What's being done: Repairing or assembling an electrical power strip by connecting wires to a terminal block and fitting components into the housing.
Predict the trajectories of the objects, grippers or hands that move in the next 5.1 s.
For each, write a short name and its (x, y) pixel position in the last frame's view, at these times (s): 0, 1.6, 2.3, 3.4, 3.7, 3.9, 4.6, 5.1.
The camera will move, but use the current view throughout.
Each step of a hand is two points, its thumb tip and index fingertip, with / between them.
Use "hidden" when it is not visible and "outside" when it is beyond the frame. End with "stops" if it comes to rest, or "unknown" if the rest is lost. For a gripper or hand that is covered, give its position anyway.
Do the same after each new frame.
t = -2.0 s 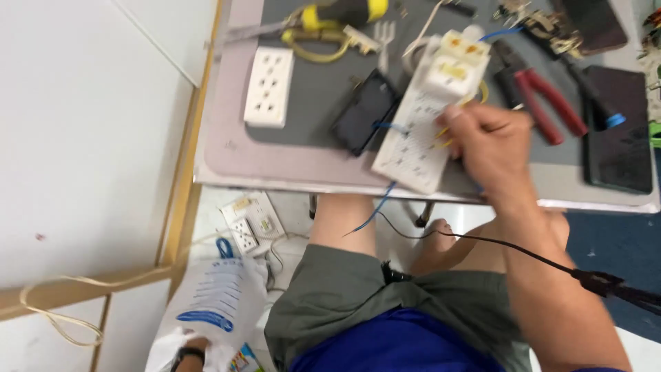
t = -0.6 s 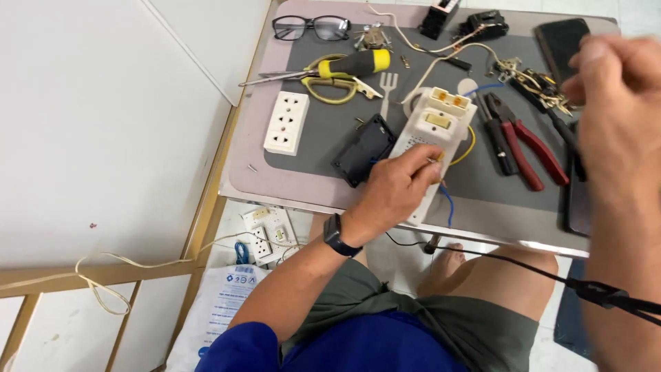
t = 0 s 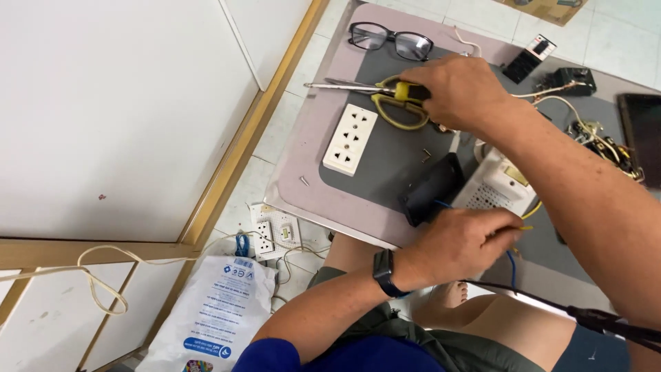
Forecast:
yellow-handled scissors: (384, 98) hidden (586, 291) (569, 268) (614, 287) (579, 297) (551, 273) (548, 269)
white perforated board with switch: (494, 191) (503, 203) stops
yellow wire: (523, 227) (515, 190) (556, 219) (548, 222) (550, 222) (548, 224) (543, 227) (543, 227)
yellow and black screwdriver: (398, 91) (450, 96) stops
left hand: (515, 234)/(521, 230) (509, 207)/(516, 192) (551, 225)/(550, 219) (546, 223)/(551, 220) (539, 225)/(546, 221) (537, 228)/(540, 225) (523, 229)/(535, 231) (521, 227)/(532, 231)

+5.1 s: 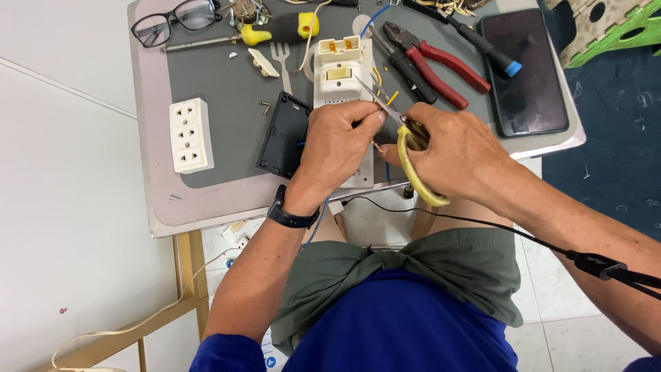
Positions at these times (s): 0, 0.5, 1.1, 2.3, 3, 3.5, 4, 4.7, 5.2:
yellow-handled scissors: (407, 137) (408, 138) (409, 137) (424, 132) (443, 126) (339, 63) (228, 97) stops
left hand: (373, 114)/(385, 111) (377, 115)/(389, 114) (371, 110)/(381, 119) (379, 107)/(388, 116) (382, 121)/(394, 111) (386, 118)/(382, 133) (375, 120)/(371, 137) (380, 124)/(368, 142) (374, 114)/(366, 138)
right hand: (390, 151)/(404, 133) (386, 151)/(403, 132) (389, 151)/(404, 131) (394, 147)/(403, 154) (416, 113)/(419, 158) (349, 70)/(335, 31) (226, 103)/(233, 83) (407, 112)/(413, 110) (407, 99)/(422, 95)

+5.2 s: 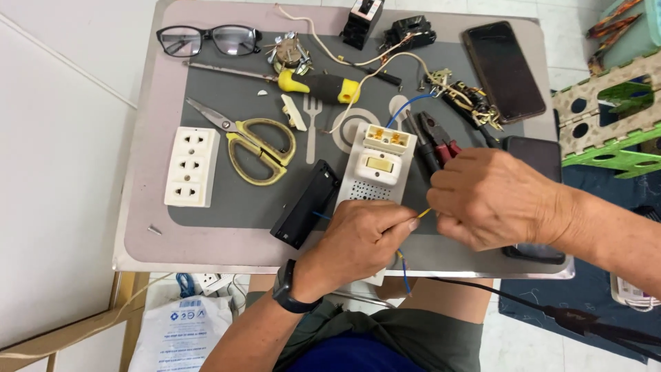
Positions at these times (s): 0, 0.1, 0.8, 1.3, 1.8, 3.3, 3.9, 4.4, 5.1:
yellow wire: (423, 213) (423, 211) (428, 212) (412, 214) (400, 224) (378, 227) (392, 224) (383, 228) (388, 225)
left hand: (409, 219)/(393, 239) (408, 219)/(384, 238) (414, 223)/(416, 227) (372, 251)/(416, 218) (394, 227)/(400, 217) (376, 217)/(376, 225) (396, 227)/(391, 204) (342, 154)/(328, 183) (390, 202)/(377, 226)
right hand: (440, 207)/(455, 208) (449, 191)/(472, 198) (461, 209)/(437, 181) (470, 208)/(455, 174) (380, 234)/(378, 193) (385, 226)/(373, 221) (393, 228)/(381, 228) (392, 232)/(384, 245) (387, 225)/(381, 229)

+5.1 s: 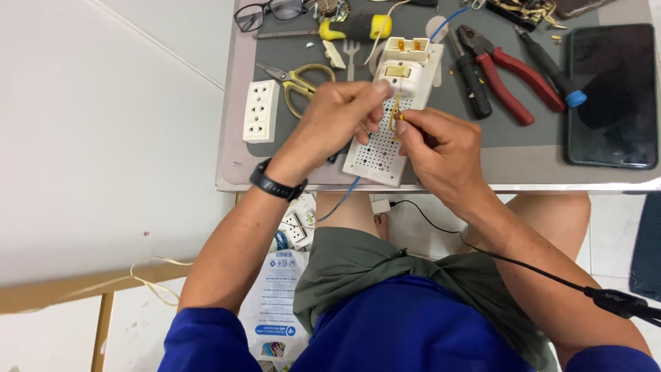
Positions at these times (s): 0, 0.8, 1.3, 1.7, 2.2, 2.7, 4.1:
black socket block with brass terminals: (337, 145) (337, 145) (337, 145) (337, 145) (335, 118) (349, 105) (387, 123)
yellow wire: (397, 114) (402, 110) (404, 104) (399, 117) (360, 119) (355, 114) (387, 119)
left hand: (388, 83)/(386, 116) (398, 110)/(404, 100) (399, 116)/(403, 104) (360, 119)/(368, 107) (322, 134)/(316, 121) (331, 124)/(328, 106) (378, 155)/(375, 139)
right hand: (401, 119)/(394, 121) (411, 114)/(405, 100) (409, 110)/(407, 100) (403, 107)/(398, 107) (368, 121)/(362, 119) (363, 115)/(359, 119) (394, 123)/(387, 105)

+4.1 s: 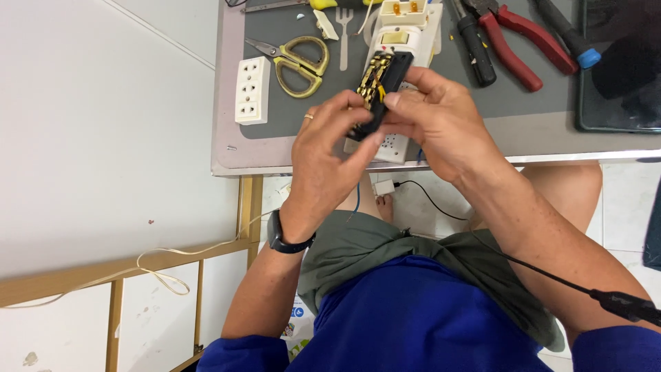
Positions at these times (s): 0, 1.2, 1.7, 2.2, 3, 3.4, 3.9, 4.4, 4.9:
black socket block with brass terminals: (379, 94) (385, 98) (371, 93) (344, 90) (333, 92) (344, 84) (347, 85) (354, 86) (355, 88)
yellow wire: (381, 92) (378, 90) (390, 81) (368, 84) (360, 74) stops
left hand: (372, 131)/(369, 114) (371, 79)/(377, 82) (372, 113)/(364, 63) (358, 123)/(351, 77) (352, 61)/(350, 91) (355, 59)/(361, 84) (357, 60)/(358, 88) (358, 69)/(363, 70) (357, 70)/(363, 72)
right hand: (388, 95)/(382, 77) (385, 101)/(378, 78) (380, 91)/(391, 98) (385, 82)/(380, 79) (366, 79)/(362, 78) (364, 79)/(363, 81) (376, 76)/(365, 82) (369, 75)/(365, 80) (374, 75)/(372, 82)

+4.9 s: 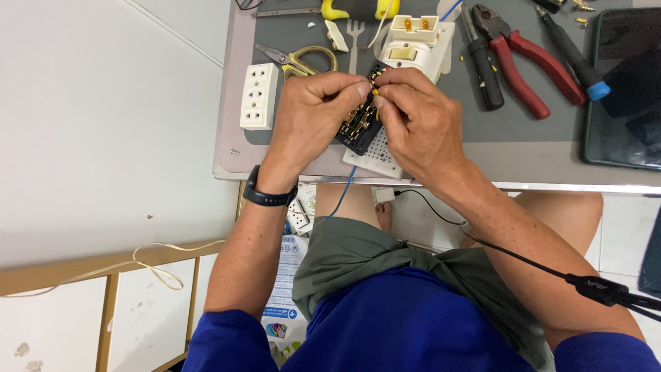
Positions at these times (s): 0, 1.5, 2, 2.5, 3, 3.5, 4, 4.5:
yellow wire: (375, 92) hidden (368, 103) stops
left hand: (367, 87)/(373, 89) (366, 91)/(340, 98) (364, 95)/(350, 108) (366, 101)/(378, 94) (359, 90)/(336, 104) (346, 112)/(347, 110) (357, 89)/(342, 108) (357, 92)/(360, 113)

